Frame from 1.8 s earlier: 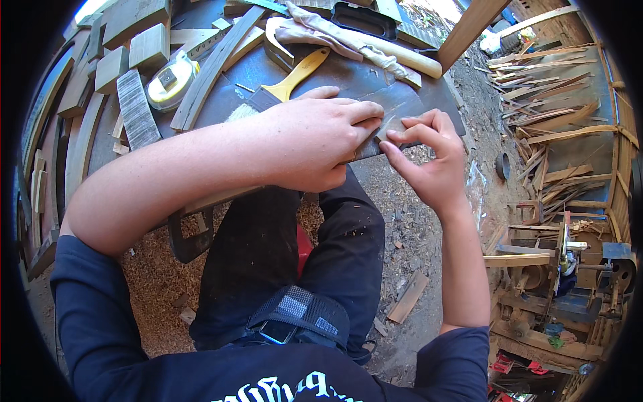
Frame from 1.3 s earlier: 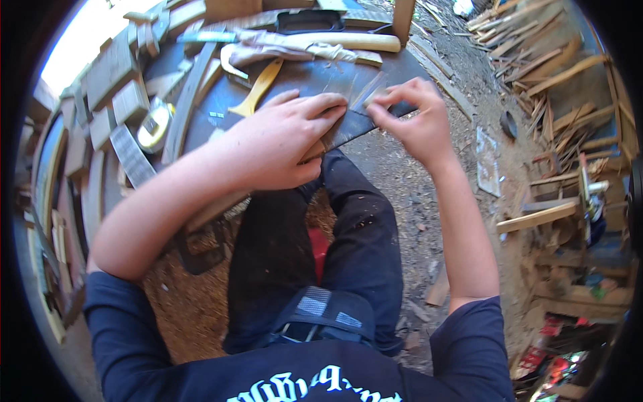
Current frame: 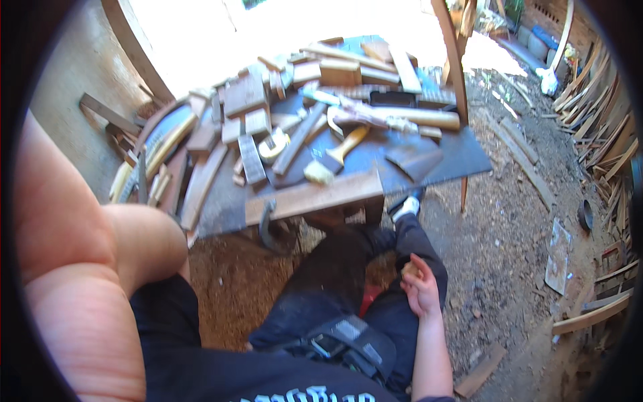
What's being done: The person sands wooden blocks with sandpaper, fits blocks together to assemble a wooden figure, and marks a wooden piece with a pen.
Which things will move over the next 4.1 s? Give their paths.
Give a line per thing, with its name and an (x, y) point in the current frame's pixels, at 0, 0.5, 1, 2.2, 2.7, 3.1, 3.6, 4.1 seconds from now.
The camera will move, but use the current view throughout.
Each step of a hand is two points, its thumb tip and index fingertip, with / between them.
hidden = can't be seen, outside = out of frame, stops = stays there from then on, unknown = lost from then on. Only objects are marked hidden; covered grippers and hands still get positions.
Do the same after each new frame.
wooden block robot figure: (244, 98) (244, 98) (244, 98) (237, 99) (230, 97) (237, 81) (373, 102) (389, 111)
small flat wooden piece: (410, 271) hidden hidden hidden (402, 281) (399, 280) stops
right hand: (406, 278)/(412, 257) (402, 301)/(407, 281) (403, 276)/(408, 260) (421, 275)/(416, 271) (408, 277)/(405, 272) stops

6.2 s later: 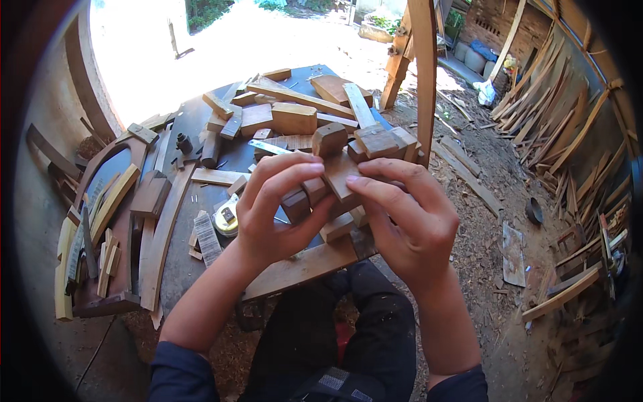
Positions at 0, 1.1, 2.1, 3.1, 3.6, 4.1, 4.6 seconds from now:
small flat wooden piece: hidden (408, 178) (398, 139) (404, 144) (402, 139) stops
left hand: (326, 196)/(318, 163) (314, 195)/(322, 168) (315, 194)/(319, 167) (319, 198)/(330, 172) (321, 199)/(335, 170) (320, 215)/(338, 172) (320, 216)/(338, 175)
right hand: (372, 199)/(360, 180) (403, 185)/(413, 174) (409, 159)/(381, 126) (401, 163)/(380, 131) (406, 160)/(393, 122) (406, 169)/(390, 139) (423, 165)/(397, 109)

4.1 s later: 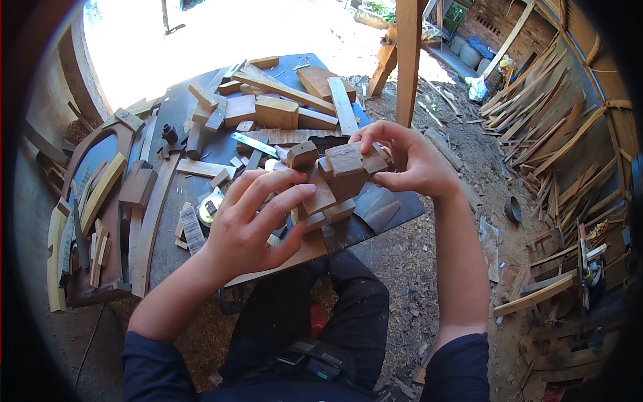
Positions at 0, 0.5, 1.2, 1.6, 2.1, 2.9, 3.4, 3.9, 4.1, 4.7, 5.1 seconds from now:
wooden block robot figure: (340, 181) (340, 180) (340, 183) (341, 180) (326, 183) stops
small flat wooden piece: (318, 193) (317, 198) (311, 201) (309, 199) (168, 187) (173, 232) (176, 248) (272, 358) (284, 348) (295, 284) (205, 198)
long saw-marked wooden block: (192, 229) (192, 229) (192, 229) (192, 229) (192, 229) (198, 225) (194, 228) (325, 349) (335, 340) (351, 250) (321, 213)
left hand: (296, 221)/(312, 188) (296, 222)/(312, 190) (310, 227)/(300, 194) (299, 217)/(305, 194) (172, 200)/(162, 179) (218, 249)/(192, 249) (198, 248)/(185, 247) (311, 359)/(293, 344) (326, 349)/(308, 334) (320, 285)/(316, 262) (265, 188)/(230, 192)
right hand: (377, 183)/(365, 153) (391, 185)/(375, 126) (440, 233)/(439, 218) (436, 256)/(434, 250) (424, 266)/(423, 261) (416, 323)/(416, 321) (416, 353)/(416, 350) (350, 363)/(370, 328) (347, 358)/(372, 324) (383, 253)/(387, 224) (359, 217)/(361, 192)

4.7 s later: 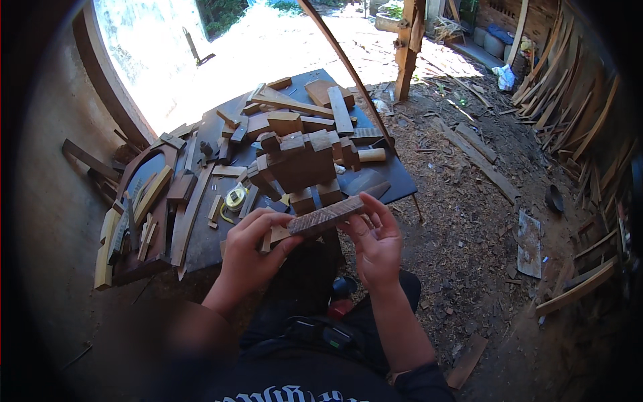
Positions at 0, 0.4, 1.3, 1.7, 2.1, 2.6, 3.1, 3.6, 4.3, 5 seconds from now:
small flat wooden piece: (273, 237) (214, 176) (311, 122) (309, 121) (309, 124) (308, 124) (311, 122) (313, 123) (267, 111) (246, 187)
long saw-marked wooden block: (325, 216) (311, 195) (309, 189) (305, 187) (304, 187) (303, 187) (303, 184) (306, 183) (309, 185) (310, 187)
left hand: (295, 241)/(289, 221) (252, 168)/(232, 174) (326, 144)/(310, 133) (325, 145)/(309, 130) (325, 148)/(311, 132) (325, 148)/(311, 134) (328, 148)/(312, 134) (332, 144)/(312, 134) (263, 112)/(277, 116) (240, 200)/(258, 172)
right hand: (353, 218)/(359, 195) (336, 192)/(340, 173) (333, 182)/(342, 170) (332, 179)/(340, 169) (329, 179)/(339, 169) (329, 179)/(338, 167) (333, 167)/(340, 160) (333, 156)/(339, 153) (334, 152)/(339, 145) (337, 152)/(340, 145)

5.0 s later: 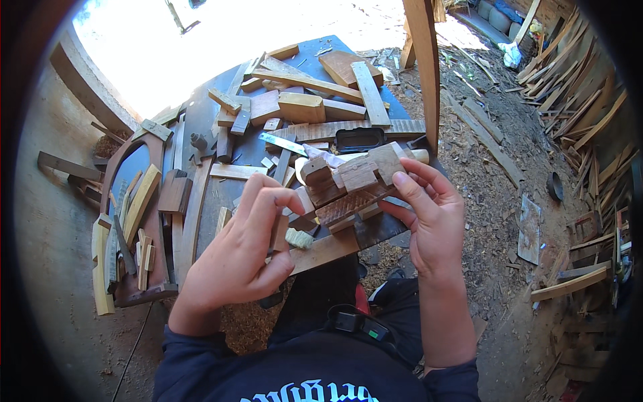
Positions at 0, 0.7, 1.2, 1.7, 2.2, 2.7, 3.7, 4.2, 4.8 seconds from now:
small flat wooden piece: (280, 233) (312, 236) (324, 214) (330, 215) (329, 215) (321, 219) (311, 216) (300, 209) (309, 207)
small flat wooden piece: (388, 164) (386, 163) (389, 164) (390, 164) (384, 165) (382, 166) (376, 172) (373, 178) (382, 178)
long saw-marked wooden block: (350, 205) (351, 202) (360, 199) (367, 201) (364, 203) (358, 206) (359, 206) (354, 208) (357, 203)
left hand: (273, 250)/(295, 211) (314, 238)/(318, 215) (316, 222)/(329, 201) (329, 229)/(333, 200) (320, 228)/(329, 202) (317, 227)/(322, 204) (308, 223)/(310, 201) (297, 213)/(303, 194) (311, 217)/(313, 195)
right hand: (397, 175)/(397, 161) (396, 176)/(396, 160) (397, 177)/(399, 161) (399, 176)/(399, 159) (395, 176)/(393, 153) (391, 195)/(394, 155) (388, 203)/(380, 163) (382, 217)/(379, 176) (391, 208)/(385, 175)

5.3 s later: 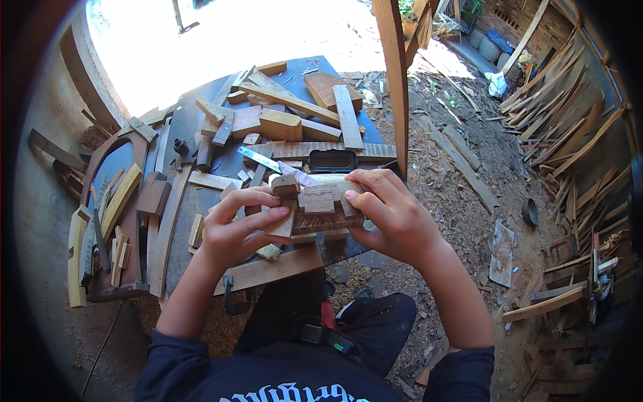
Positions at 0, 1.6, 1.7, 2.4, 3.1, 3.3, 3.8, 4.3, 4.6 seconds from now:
right hand: (358, 228)/(352, 196) (353, 234)/(339, 189) (352, 234)/(340, 189) (347, 227)/(339, 185) (356, 216)/(357, 182) (357, 223)/(355, 200) stops

